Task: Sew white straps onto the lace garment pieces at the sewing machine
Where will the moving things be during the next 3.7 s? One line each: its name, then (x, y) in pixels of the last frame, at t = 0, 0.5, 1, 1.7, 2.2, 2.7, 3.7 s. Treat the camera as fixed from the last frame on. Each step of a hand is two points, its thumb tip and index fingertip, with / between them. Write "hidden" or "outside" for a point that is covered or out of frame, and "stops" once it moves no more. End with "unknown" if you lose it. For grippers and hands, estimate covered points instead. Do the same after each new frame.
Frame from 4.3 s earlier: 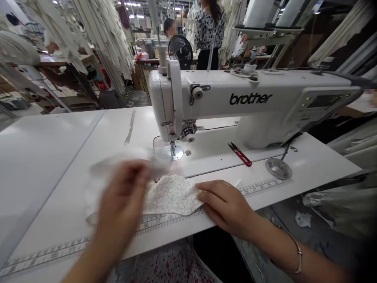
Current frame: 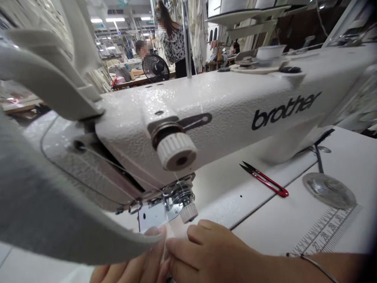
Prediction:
white lace garment piece: (80, 274) (107, 241) (101, 255) (93, 271) (79, 277) outside (86, 282)
right hand: (177, 262)/(179, 266) (179, 243)/(171, 232) (184, 236)/(176, 233) (188, 231)/(179, 225) (188, 240)/(182, 242) (194, 240)/(184, 244) (184, 230)/(186, 232)

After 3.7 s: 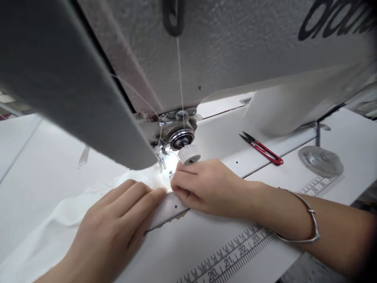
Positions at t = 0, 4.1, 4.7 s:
white lace garment piece: (68, 224) (68, 205) (60, 206)
left hand: (152, 205)/(165, 195) (149, 199)/(161, 186) (154, 182)/(156, 175)
right hand: (176, 187)/(178, 190) (181, 184)/(171, 185) (169, 171)/(169, 172)

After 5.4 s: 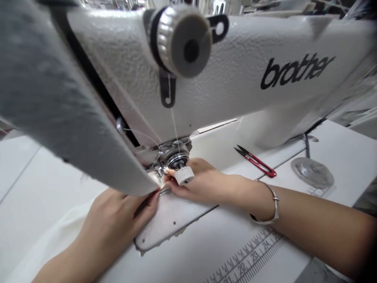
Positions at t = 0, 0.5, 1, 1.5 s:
right hand: (165, 180)/(170, 183) (169, 186)/(171, 188) (173, 187)/(168, 189) (175, 187)/(169, 190)

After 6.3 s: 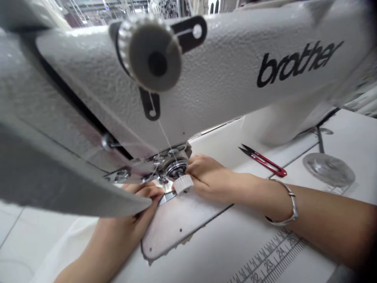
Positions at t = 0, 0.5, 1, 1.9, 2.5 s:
white lace garment piece: (74, 242) (65, 245) outside hidden hidden
white fabric strap: hidden hidden (174, 223) hidden outside
left hand: (157, 196)/(162, 193) (160, 200)/(160, 194) (135, 264)/(144, 263) unknown
right hand: (168, 176)/(187, 191) (181, 165)/(180, 175) (190, 156)/(186, 162) unknown

